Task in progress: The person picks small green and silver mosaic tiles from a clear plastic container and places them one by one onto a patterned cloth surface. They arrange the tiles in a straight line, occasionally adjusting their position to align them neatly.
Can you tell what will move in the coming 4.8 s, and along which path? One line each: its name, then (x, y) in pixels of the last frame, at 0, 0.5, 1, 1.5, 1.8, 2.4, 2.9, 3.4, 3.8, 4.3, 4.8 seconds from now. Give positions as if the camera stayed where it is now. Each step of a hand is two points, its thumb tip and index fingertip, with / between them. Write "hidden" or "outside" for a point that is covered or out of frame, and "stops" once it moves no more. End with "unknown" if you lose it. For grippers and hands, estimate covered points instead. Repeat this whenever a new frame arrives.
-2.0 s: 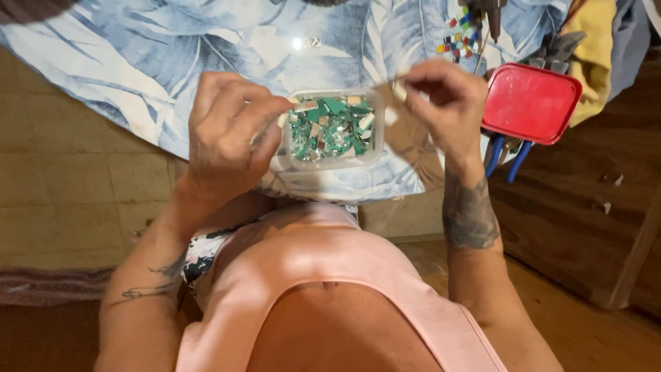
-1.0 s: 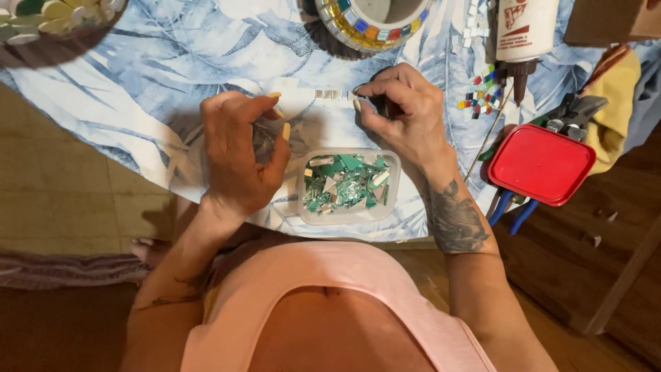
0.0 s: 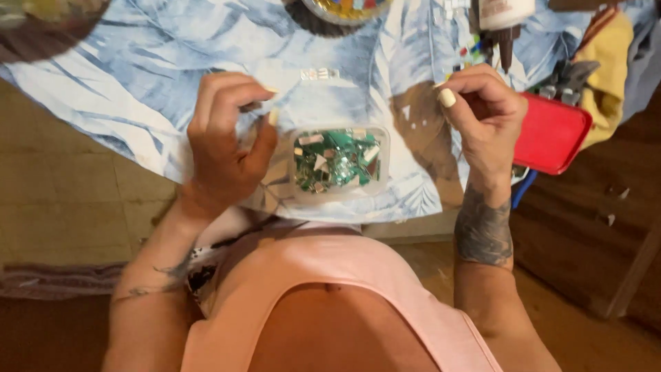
left hand: (274, 110)/(267, 95) (352, 198)/(354, 180) (320, 205)/(311, 184) (323, 115)/(334, 113) (333, 129)/(329, 136) (359, 205)/(358, 178) (325, 212)/(314, 174) (325, 212)/(320, 173) (326, 214)/(318, 175) (323, 214)/(318, 172) (325, 220)/(318, 167)
right hand: (441, 88)/(443, 89) (420, 157)/(420, 156) (398, 171)/(396, 158) (361, 177)/(380, 155) (373, 172)/(376, 167) (429, 161)/(418, 161) (427, 164)/(417, 166) (365, 170)/(364, 166) (368, 152)/(361, 147) (363, 151)/(370, 149) (372, 160)/(382, 165)

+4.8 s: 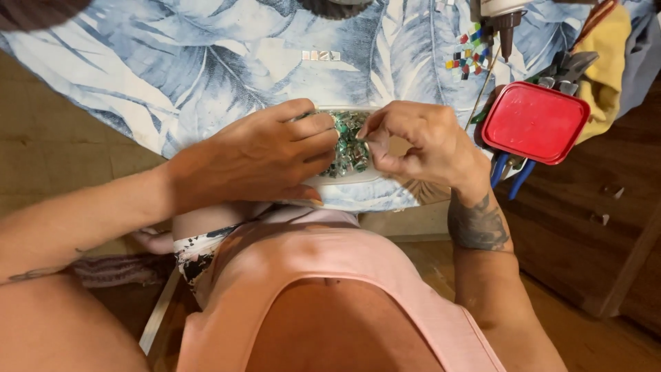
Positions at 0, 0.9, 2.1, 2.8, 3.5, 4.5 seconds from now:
small square silver mirror tile: (360, 137) (369, 70) (344, 57) stops
left hand: (325, 202)/(319, 149) (250, 123)/(240, 79) (258, 124)/(240, 74) (260, 120)/(242, 75) (273, 122)/(244, 72) (318, 174)/(316, 149)
right hand: (373, 144)/(383, 148) (374, 68)/(386, 57) (352, 56)/(357, 36) (355, 54)/(361, 32) (389, 73)/(398, 66) (397, 149)/(398, 140)

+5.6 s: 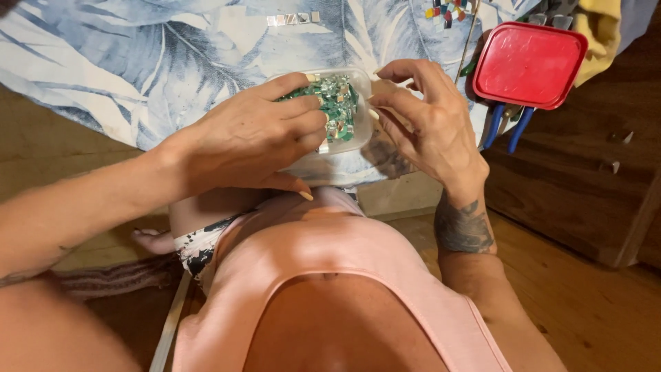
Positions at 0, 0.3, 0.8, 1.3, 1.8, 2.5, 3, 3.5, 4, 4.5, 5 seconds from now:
left hand: (307, 195)/(302, 136) (307, 195)/(302, 135) (310, 197)/(298, 134) (311, 199)/(301, 129) (309, 197)/(303, 132) (309, 199)/(300, 132) (312, 198)/(313, 124) (245, 127)/(236, 58) (219, 88)/(205, 31) stops
right hand: (373, 104)/(375, 95) (348, 116)/(341, 88) (363, 128)/(357, 122) (350, 122)/(347, 100) (351, 96)/(354, 85) (353, 114)/(350, 110) (341, 114)/(349, 108) (332, 11)/(340, 2) (331, 5)/outside outside (326, 3)/outside

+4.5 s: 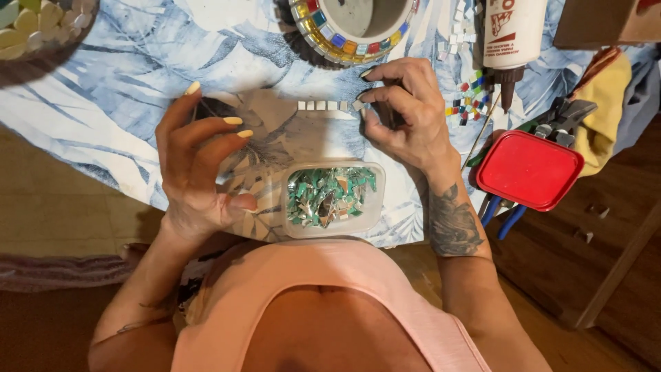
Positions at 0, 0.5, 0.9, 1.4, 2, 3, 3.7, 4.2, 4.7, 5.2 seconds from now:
small square silver mirror tile: hidden hidden hidden hidden hidden hidden hidden (395, 144) (369, 111) (362, 107)
left hand: (250, 210)/(243, 134) (249, 209)/(242, 133) (250, 210)/(244, 133) (228, 210)/(200, 129) (245, 227)/(233, 153) (260, 235)/(252, 159) (262, 240)/(256, 164) (262, 236)/(251, 159) (255, 208)/(244, 138) (253, 202)/(239, 132)
right hand: (367, 107)/(366, 98) (358, 106)/(365, 100) (353, 109)/(363, 100) (485, 103)/(484, 102) (411, 205)/(408, 193) (363, 230)/(363, 216) (348, 179)/(352, 179) (400, 151)/(399, 151) (377, 123)/(382, 106) (369, 109)/(371, 101)

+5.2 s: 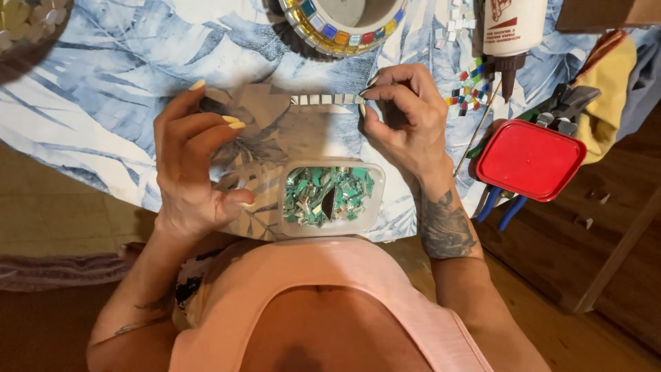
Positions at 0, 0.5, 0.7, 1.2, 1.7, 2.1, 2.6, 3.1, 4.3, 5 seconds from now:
left hand: (247, 203)/(230, 130) (225, 211)/(188, 121) (208, 221)/(168, 126) (216, 230)/(196, 140) (223, 243)/(208, 153) (226, 241)/(212, 148) (224, 241)/(212, 152) (224, 242)/(214, 152) (293, 269)/(294, 179) (290, 275)/(294, 179)
right hand: (366, 102)/(368, 93) (420, 104)/(435, 87) (493, 112)/(499, 100) (406, 194)/(401, 182) (361, 210)/(354, 192) (385, 221)/(387, 211) (346, 209)/(350, 194) (355, 205)/(353, 200) (307, 238)/(297, 224) (326, 253)/(319, 230)

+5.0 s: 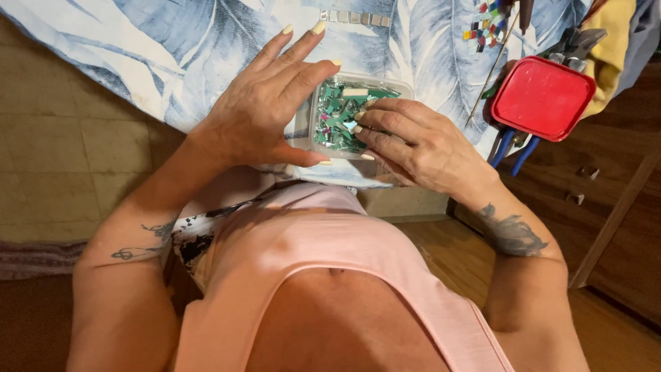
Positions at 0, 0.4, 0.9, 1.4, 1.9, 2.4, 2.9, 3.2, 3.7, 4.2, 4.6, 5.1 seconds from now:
left hand: (330, 166)/(333, 68) (330, 164)/(331, 69) (328, 163)/(332, 69) (319, 57)/(305, 7) (287, 5)/outside (291, 10)/outside (289, 14)/outside (294, 8)/outside (299, 43)/(308, 12) (287, 53)/(305, 25) (288, 57)/(304, 31) (290, 60)/(305, 32)
right hand: (364, 150)/(355, 129) (332, 113)/(337, 93) (346, 96)/(350, 93) (406, 21)/(416, 12) (408, 21)/(413, 12) (408, 13)/(410, 8) (407, 13)/(406, 6) (439, 23)/(441, 4) (379, 120)/(372, 109) (358, 154)/(347, 132) (369, 155)/(369, 140) (357, 116)/(351, 112)

